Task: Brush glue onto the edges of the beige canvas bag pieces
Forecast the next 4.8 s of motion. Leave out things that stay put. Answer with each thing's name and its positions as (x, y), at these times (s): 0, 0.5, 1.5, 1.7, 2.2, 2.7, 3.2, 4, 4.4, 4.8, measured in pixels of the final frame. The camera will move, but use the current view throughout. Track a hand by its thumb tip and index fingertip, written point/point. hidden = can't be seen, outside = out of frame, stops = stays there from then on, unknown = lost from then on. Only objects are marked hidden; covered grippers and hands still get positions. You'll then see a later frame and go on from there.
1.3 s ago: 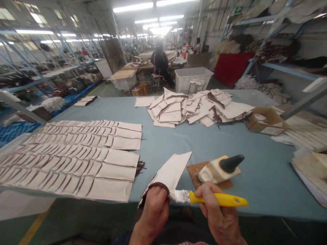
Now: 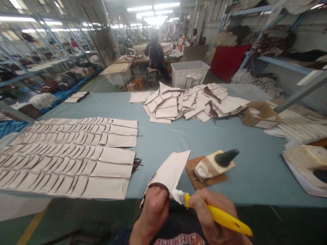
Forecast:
yellow-handled glue brush: (205, 209) (202, 199) (204, 193) (196, 178) (194, 176) (186, 188) (199, 172) (213, 177) (184, 159) (169, 159)
beige canvas bag piece with brown lining: (169, 174) (169, 177) (178, 195) (179, 194) (176, 191) (174, 181) (174, 180) (169, 171) (168, 178) (158, 176)
left hand: (164, 193)/(174, 191) (165, 195)/(171, 201) (175, 190)/(180, 182) (172, 187)/(178, 180) (168, 182)/(173, 177) (169, 177)/(174, 172) (166, 179)/(173, 174) (167, 188)/(175, 193) (170, 195)/(174, 198) (167, 173)/(169, 170)
right hand: (195, 197)/(190, 206) (195, 188)/(192, 203) (193, 183)/(189, 192) (195, 174)/(188, 183) (188, 169)/(184, 177) (181, 182)/(178, 189) (193, 169)/(186, 173) (209, 164)/(203, 174) (182, 157)/(178, 157) (167, 159)/(164, 156)

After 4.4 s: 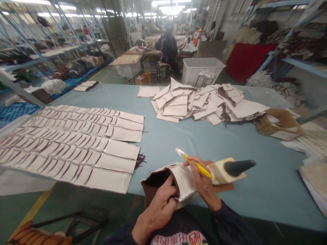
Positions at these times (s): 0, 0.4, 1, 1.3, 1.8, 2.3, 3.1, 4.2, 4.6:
yellow-handled glue brush: (194, 163) (176, 161) (192, 167) (196, 178) (200, 192) (196, 198) (196, 199) (203, 183) (189, 172)
beige canvas bag piece with brown lining: (175, 182) (164, 177) (171, 178) (173, 175) (173, 172) (171, 172) (172, 166) (181, 184) (182, 189)
left hand: (176, 201)/(182, 205) (174, 177)/(176, 173) (174, 176)/(170, 184) (175, 181)/(172, 190) (173, 183)/(172, 194) (171, 181)/(171, 191) (171, 180)/(173, 190) (179, 180)/(180, 176) (181, 182)/(185, 174)
right hand: (191, 161)/(187, 160) (174, 161)/(170, 157) (193, 162)/(186, 164) (197, 171)/(189, 174) (196, 187)/(189, 187) (191, 196)/(184, 193) (195, 200)/(186, 198) (206, 174)/(201, 181) (193, 162)/(189, 168)

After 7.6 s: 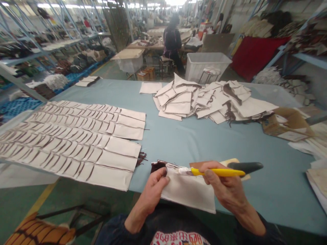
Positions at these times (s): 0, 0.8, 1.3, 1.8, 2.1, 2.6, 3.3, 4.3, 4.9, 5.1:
yellow-handled glue brush: (206, 172) (204, 161) (201, 163) (194, 167) (192, 167) (195, 168) (184, 166) (183, 173) (195, 166) (184, 185)
beige canvas bag piece with brown lining: (185, 189) (175, 176) (176, 174) (172, 176) (171, 177) (176, 177) (180, 187) (172, 177) (167, 167) (167, 157)
left hand: (173, 178)/(178, 172) (175, 178)/(180, 181) (166, 180)/(171, 171) (161, 171)/(160, 169) (163, 169)/(164, 167) (170, 170)/(172, 164) (171, 170)/(174, 169) (170, 168)/(174, 169) (165, 168)/(162, 177) (164, 168)/(164, 178)
right hand: (200, 168)/(195, 172) (200, 158)/(195, 157) (204, 158)/(198, 162) (197, 163)/(191, 166) (194, 162)/(190, 165) (200, 164)/(195, 165) (185, 166)/(182, 167) (184, 178)/(177, 178) (190, 170)/(182, 170) (184, 181)/(182, 188)

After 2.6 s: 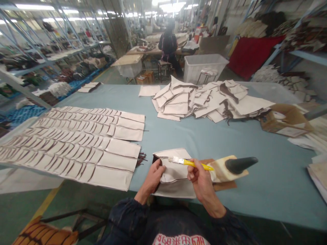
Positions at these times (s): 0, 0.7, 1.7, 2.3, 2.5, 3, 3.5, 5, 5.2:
yellow-handled glue brush: (191, 164) (179, 162) (177, 167) (187, 160) (177, 178) (180, 183) (204, 169) (197, 166) (190, 154)
beige canvas bag piece with brown lining: (174, 174) (175, 181) (168, 173) (164, 164) (164, 154) (165, 155) (167, 155) (175, 169) (179, 174)
left hand: (167, 168)/(170, 161) (167, 166)/(170, 165) (165, 164)/(170, 165) (161, 165)/(159, 173) (161, 165)/(161, 174) (164, 165)/(167, 173) (167, 164)/(173, 160) (171, 164)/(175, 160) (173, 165)/(177, 162)
right hand: (195, 159)/(191, 162) (180, 161)/(177, 163) (178, 172)/(172, 172) (183, 164)/(175, 164) (177, 174)/(176, 182) (178, 179)/(180, 188) (202, 168)/(197, 169) (193, 160)/(192, 168) (187, 152)/(185, 157)

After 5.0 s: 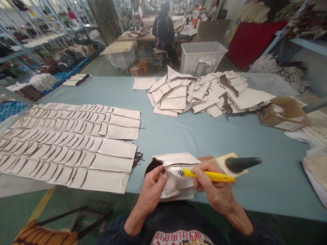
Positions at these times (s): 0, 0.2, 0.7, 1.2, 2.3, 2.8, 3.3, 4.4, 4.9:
yellow-handled glue brush: (199, 175) (192, 162) (194, 166) (206, 159) (190, 147) (206, 163) (232, 183) (229, 186) (219, 192)
beige canvas bag piece with brown lining: (175, 177) (179, 184) (172, 171) (180, 162) (177, 166) (176, 170) stops
left hand: (170, 172)/(174, 165) (172, 174)/(176, 168) (170, 169)/(176, 164) (172, 171)/(182, 170) (164, 168)/(165, 160) (165, 170)/(165, 177) (168, 170)/(164, 176) (172, 169)/(172, 170) (172, 171)/(173, 172)
right hand: (196, 169)/(194, 177) (188, 160)/(186, 165) (190, 163)/(187, 170) (209, 156)/(202, 156) (189, 147)/(183, 145) (211, 160)/(201, 158) (234, 179)/(225, 180) (230, 184)/(223, 183) (217, 193)/(210, 187)

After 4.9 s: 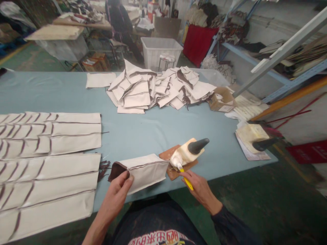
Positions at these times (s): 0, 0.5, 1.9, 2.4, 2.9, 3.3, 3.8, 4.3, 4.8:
yellow-handled glue brush: (185, 178) (197, 175) (147, 185) (157, 183) (164, 169) (161, 171) (158, 174) (164, 167) (156, 170)
beige canvas bag piece with brown lining: (142, 173) (143, 174) (137, 203) (141, 198) (141, 187) (136, 175) (134, 172) stops
left hand: (136, 175)/(139, 175) (127, 178)/(131, 172) (122, 198)/(133, 187) (126, 194)/(135, 184) (128, 189)/(137, 187) (131, 194)/(141, 193) (132, 191)/(140, 192) (134, 190)/(142, 190) (131, 190)/(142, 183)
right hand: (184, 179)/(179, 176) (200, 173)/(191, 172) (149, 186)/(141, 187) (155, 181)/(148, 181) (168, 163)/(160, 166) (159, 162)/(157, 172) (155, 161)/(156, 173) (160, 158)/(160, 170) (155, 157)/(154, 167)

